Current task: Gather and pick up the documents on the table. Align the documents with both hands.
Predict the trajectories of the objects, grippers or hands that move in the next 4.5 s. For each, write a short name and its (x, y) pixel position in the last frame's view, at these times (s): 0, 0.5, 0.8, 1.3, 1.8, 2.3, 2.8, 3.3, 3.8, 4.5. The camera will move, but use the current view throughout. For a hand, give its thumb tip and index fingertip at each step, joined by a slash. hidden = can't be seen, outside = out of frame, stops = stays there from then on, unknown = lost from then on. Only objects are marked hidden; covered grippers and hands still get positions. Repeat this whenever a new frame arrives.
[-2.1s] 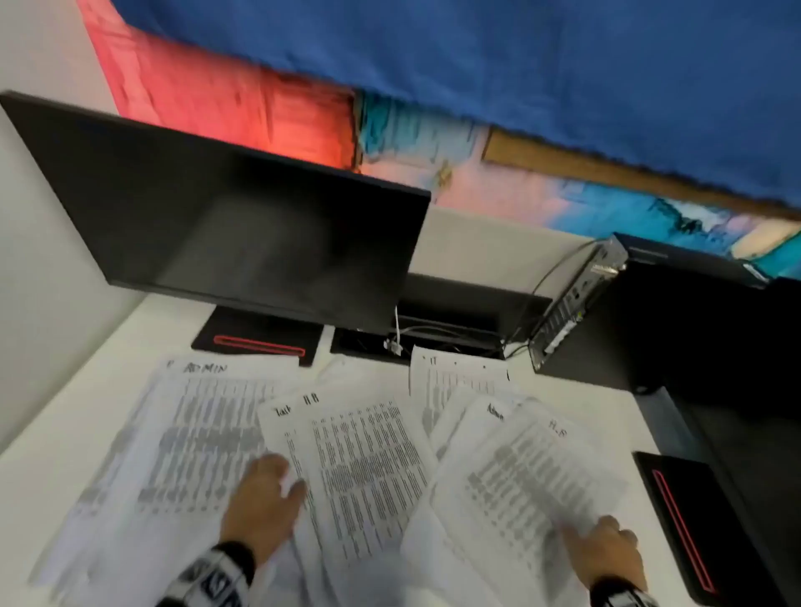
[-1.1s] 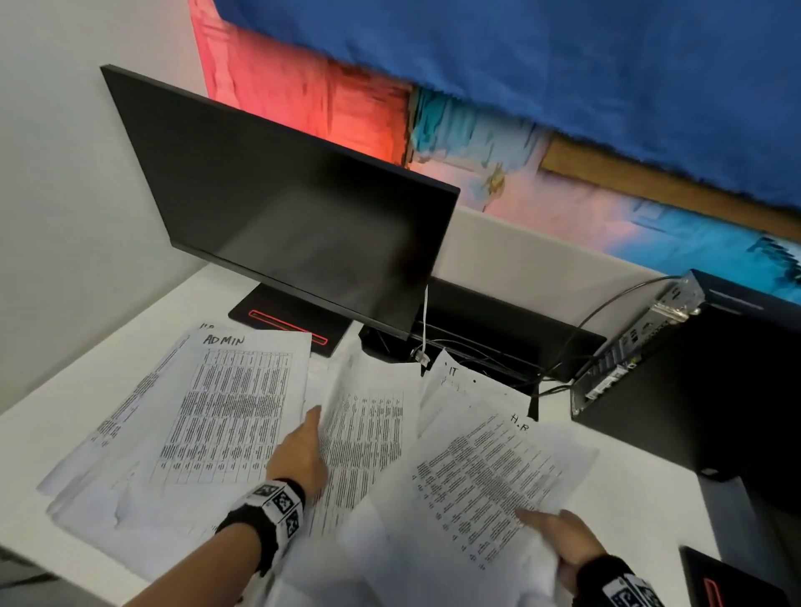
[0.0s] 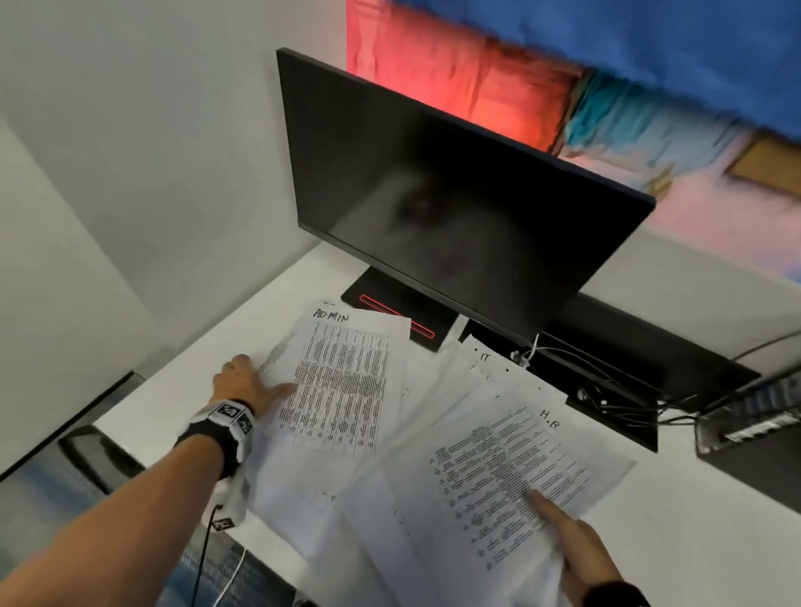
stack of printed paper documents: (419, 451) (390, 421) (374, 361) (420, 465) (419, 362) (446, 321) (444, 296) (445, 302) (432, 268) (441, 294)
left hand: (297, 387)/(244, 371) (282, 340)/(290, 326) (262, 256)/(260, 246) (389, 432)/(369, 385) (370, 374)/(367, 331) (411, 299)/(382, 250) (364, 251)/(366, 237) (350, 264)/(368, 245) (317, 212)/(354, 192) (325, 272)/(341, 244)
right hand: (521, 494)/(523, 489) (482, 472)/(507, 485) (479, 489)/(489, 483) (501, 451)/(489, 461) (463, 429)/(481, 392) (470, 382)/(492, 339) (480, 404)/(523, 404) (534, 355)/(520, 342) (487, 357)/(459, 358) (517, 374)/(511, 360)

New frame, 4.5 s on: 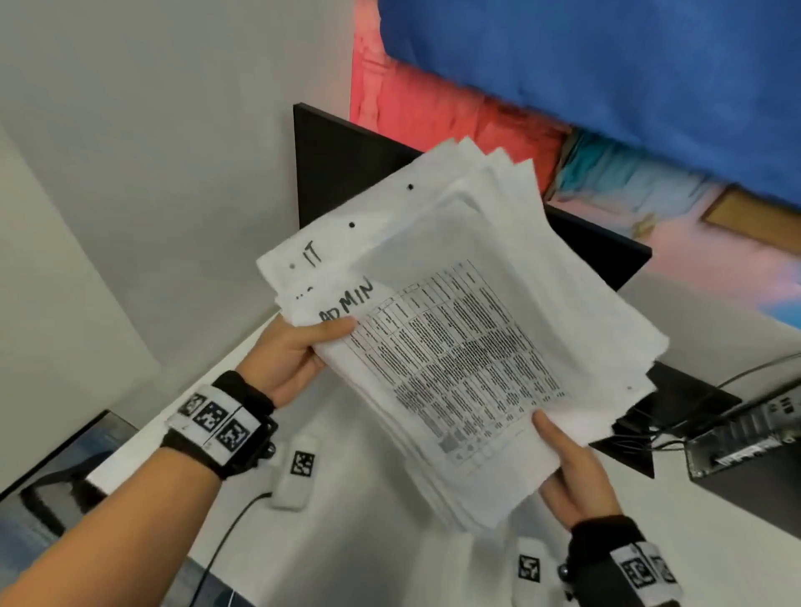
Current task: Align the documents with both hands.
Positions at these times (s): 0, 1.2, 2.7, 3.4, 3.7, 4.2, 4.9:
stack of printed paper documents: (461, 338) (480, 403) (474, 393) (485, 400) (483, 407) (496, 418) (506, 427)
left hand: (358, 324)/(363, 291) (389, 361)/(382, 344) (403, 338)/(385, 309) (408, 355)/(392, 332) (407, 389)/(386, 354) (382, 367)/(389, 359) (418, 443)/(409, 375)
right hand: (535, 414)/(522, 397) (547, 453)/(552, 428) (601, 401)/(590, 396) (571, 448)/(573, 436) (557, 453)/(561, 437) (570, 464)/(577, 460) (581, 470)/(576, 452)

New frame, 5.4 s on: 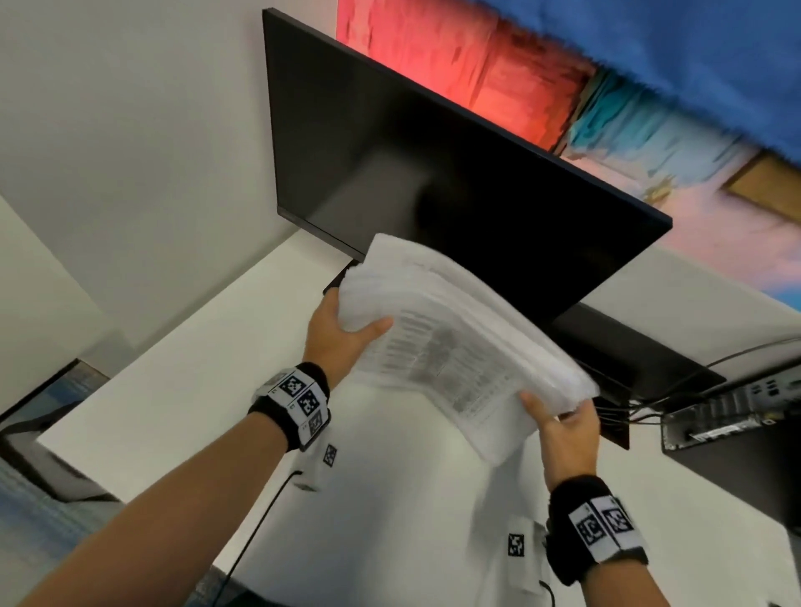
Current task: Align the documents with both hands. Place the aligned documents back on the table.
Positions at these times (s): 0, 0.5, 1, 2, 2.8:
stack of printed paper documents: (457, 348) (454, 352) (453, 340) (471, 364) (534, 363)
left hand: (390, 317)/(363, 290) (382, 255)/(361, 272) (402, 255)/(355, 254) (389, 350)/(389, 319) (565, 302)/(538, 297)
right hand: (524, 395)/(550, 371) (588, 362)/(567, 361) (546, 361)/(559, 356) (521, 414)/(537, 394) (585, 370)/(603, 324)

